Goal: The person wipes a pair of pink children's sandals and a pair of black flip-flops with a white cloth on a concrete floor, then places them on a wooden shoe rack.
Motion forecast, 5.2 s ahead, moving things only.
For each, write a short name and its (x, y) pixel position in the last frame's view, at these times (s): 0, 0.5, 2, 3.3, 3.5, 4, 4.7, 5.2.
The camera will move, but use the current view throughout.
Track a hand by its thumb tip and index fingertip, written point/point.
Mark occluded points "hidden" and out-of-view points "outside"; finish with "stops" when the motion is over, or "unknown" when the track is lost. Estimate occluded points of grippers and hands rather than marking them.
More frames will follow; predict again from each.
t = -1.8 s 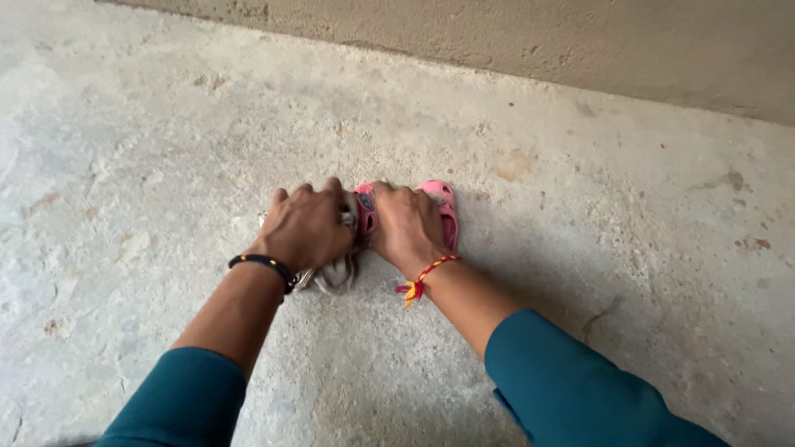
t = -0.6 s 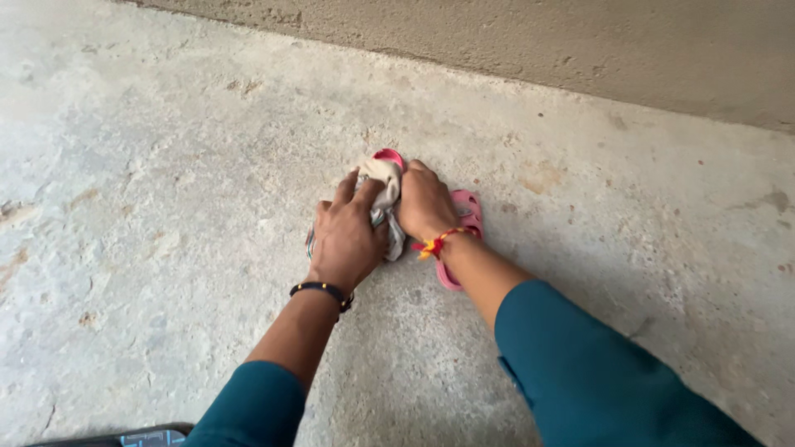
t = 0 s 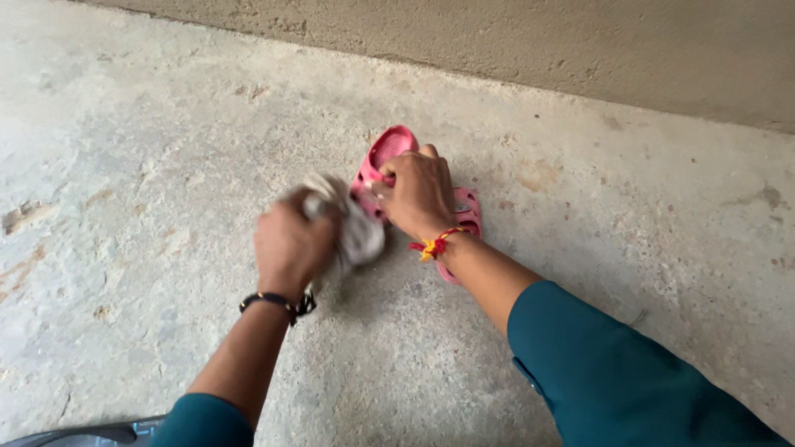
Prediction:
white cloth: (340, 223) (347, 215) (292, 189) (324, 197) (328, 192) (319, 197) (348, 196) (357, 196)
pink children's sandal: (383, 171) (382, 201) (361, 224) (369, 222) (371, 223) (367, 221) (377, 213) (384, 214)
left hand: (332, 209)/(325, 198) (344, 241)/(345, 198) (287, 184)/(248, 167) (330, 203)/(332, 178) (336, 198)/(338, 172) (330, 212)/(326, 181) (351, 221)/(353, 177) (364, 219)/(370, 183)
right hand: (373, 188)/(387, 192) (379, 211)/(370, 215) (378, 219)/(374, 220) (369, 223)/(366, 228) (384, 229)/(368, 225) (368, 221)/(368, 222) (386, 225)/(378, 214) (390, 232)/(387, 201)

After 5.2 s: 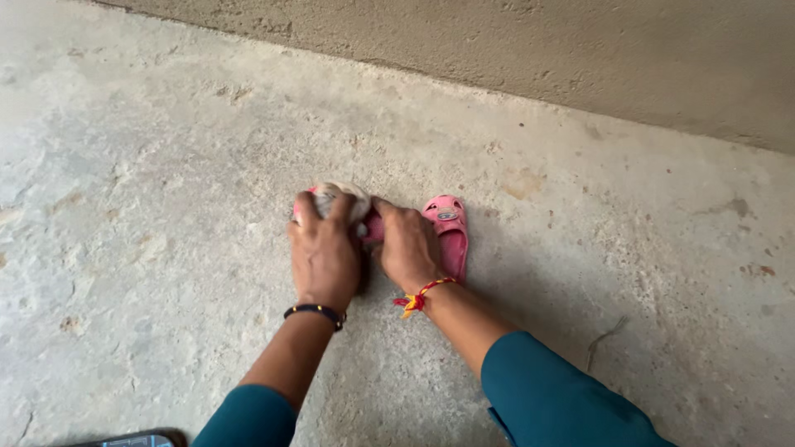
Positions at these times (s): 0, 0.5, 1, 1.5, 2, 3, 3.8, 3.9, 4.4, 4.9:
white cloth: (340, 209) (348, 198) (328, 223) (329, 277) (331, 281) (320, 259) (346, 254) (309, 263) (320, 280) (339, 231)
pink children's sandal: (369, 226) (342, 192) (335, 197) (336, 201) (340, 201) (351, 233) (353, 226) (353, 226) (347, 217) (354, 223)
left hand: (348, 232)/(354, 195) (348, 221)/(355, 186) (348, 237)/(339, 224) (347, 246)/(337, 235) (342, 239)/(336, 233) (320, 253)/(334, 227) (341, 264)/(337, 251) (341, 243)/(334, 239) (347, 252)/(336, 242) (338, 249)/(334, 240)
right hand: (375, 245)/(371, 213) (347, 251)/(370, 211) (362, 225)/(328, 186) (357, 232)/(340, 186) (355, 229)/(342, 189) (339, 286)/(348, 204) (360, 253)/(353, 201) (355, 258)/(353, 204) (349, 266)/(351, 210) (356, 256)/(348, 201)

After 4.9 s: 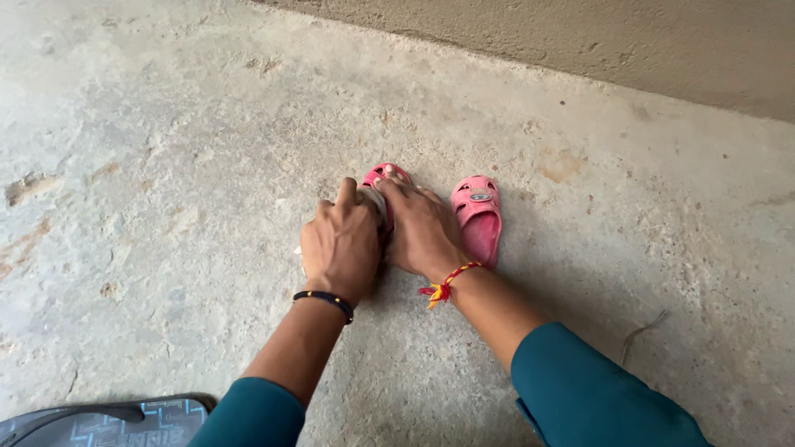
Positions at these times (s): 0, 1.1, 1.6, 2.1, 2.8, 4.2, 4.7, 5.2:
white cloth: (368, 209) (371, 232) (377, 184) (357, 207) (378, 191) (334, 254) (376, 197) (470, 187)
pink children's sandal: (383, 201) (381, 199) (376, 227) (381, 210) (381, 234) (380, 210) (423, 156) (518, 154)
left hand: (366, 227)/(363, 217) (358, 257)/(366, 237) (383, 193)/(386, 166) (358, 238)/(360, 206) (372, 220)/(387, 188) (363, 239)/(351, 237) (371, 186)/(387, 165) (466, 171)/(470, 135)
right hand: (384, 236)/(378, 178) (365, 261)/(386, 178) (347, 270)/(396, 169) (368, 257)/(400, 164) (354, 264)/(395, 167) (364, 258)/(376, 181) (391, 215)/(409, 156) (490, 209)/(535, 127)

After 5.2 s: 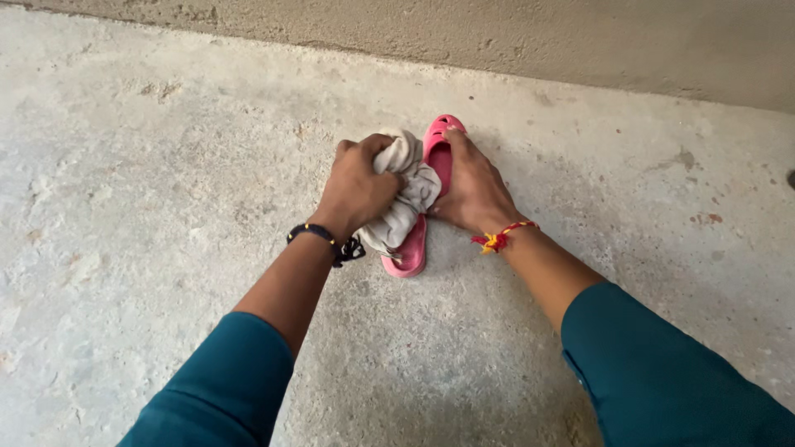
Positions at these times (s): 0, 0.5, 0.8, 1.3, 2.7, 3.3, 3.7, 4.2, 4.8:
white cloth: (400, 192) (367, 176) (396, 198) (356, 241) (292, 145) (358, 209) (323, 163) (353, 206) (326, 211)
pink children's sandal: (441, 155) (462, 165) stops
pink children's sandal: (405, 242) (405, 242) (403, 232) (385, 205) (350, 207) (370, 191) (371, 197) (374, 186) (367, 205)
left hand: (393, 178)/(392, 141) (353, 166)/(328, 128) (383, 212)/(397, 182) (349, 232)/(361, 212) (322, 150)/(266, 118) (352, 217)/(344, 175) (337, 178)/(291, 150) (359, 239)/(340, 198) (333, 211)/(321, 183)
right hand: (423, 211)/(453, 128) (405, 216)/(411, 152) (395, 278)/(419, 147) (379, 243)/(419, 151) (346, 233)/(377, 183) (359, 248)/(365, 165) (344, 248)/(364, 174) (365, 229)/(362, 165) (353, 257)/(370, 168)

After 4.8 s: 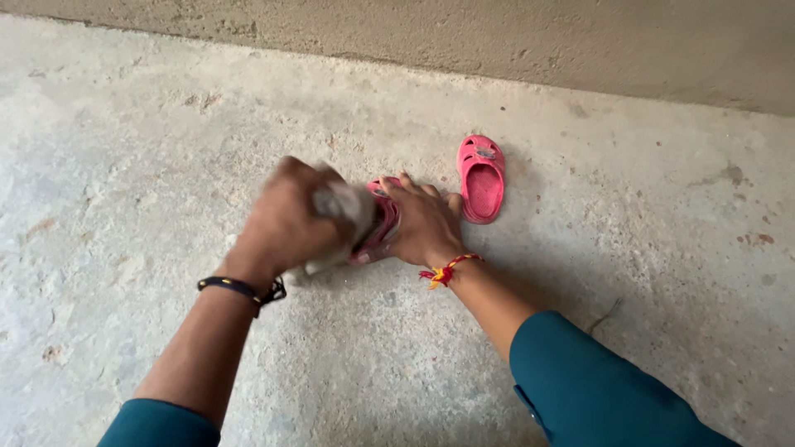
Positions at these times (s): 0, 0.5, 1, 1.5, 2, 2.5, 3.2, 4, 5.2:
white cloth: (340, 221) (367, 218) (366, 217) (323, 244) (342, 259) (365, 244) (358, 249) (340, 278) (296, 253)
pink children's sandal: (379, 219) (380, 204) (383, 206) (374, 207) (375, 211) (378, 204) (382, 202) (377, 209) (375, 208)
left hand: (347, 221)/(336, 194) (363, 218)/(359, 194) (367, 222)/(358, 188) (366, 239)/(370, 225) (365, 216)/(342, 217) (377, 222)/(376, 208) (371, 218)/(369, 197) (365, 226)/(356, 223) (365, 219)/(359, 215)
right hand: (367, 267)/(385, 178) (374, 257)/(383, 179) (372, 252)/(380, 183) (377, 244)/(378, 177) (367, 260)/(383, 181) (376, 246)/(376, 178) (376, 243)/(379, 182) (373, 252)/(380, 179) (376, 234)/(378, 180)

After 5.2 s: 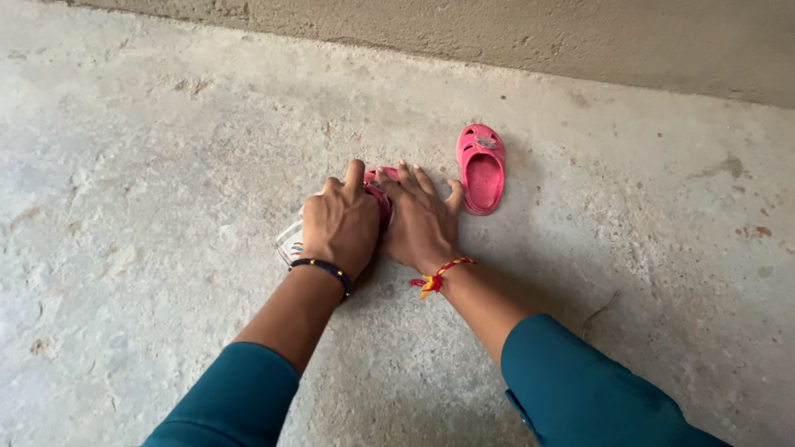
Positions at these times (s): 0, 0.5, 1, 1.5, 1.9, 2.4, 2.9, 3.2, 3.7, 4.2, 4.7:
white cloth: (301, 243) (340, 282) (337, 282) (312, 261) (355, 219) (357, 232) (353, 204) (343, 205) (365, 204) (355, 190) (399, 227)
pink children's sandal: (379, 200) (373, 203) (371, 199) (367, 164) (372, 157) (373, 149) (360, 180) (360, 194) (378, 168) (383, 169) (434, 146)
left hand: (369, 211)/(364, 206) (359, 214)/(348, 209) (355, 227)/(358, 223) (311, 204)/(317, 191) (353, 166)/(351, 141) (362, 180)/(347, 172) (343, 162)/(333, 138) (315, 138)/(304, 133) (354, 155)/(343, 138) (359, 164)/(353, 146) (389, 159)/(377, 155)
right hand: (380, 225)/(382, 172) (374, 237)/(390, 175) (370, 236)/(388, 171) (378, 203)/(396, 166) (397, 192)/(381, 155) (399, 176)/(382, 173) (366, 190)/(347, 174) (361, 198)/(345, 189) (374, 157)/(368, 160) (382, 162)/(374, 171) (426, 135)/(425, 138)

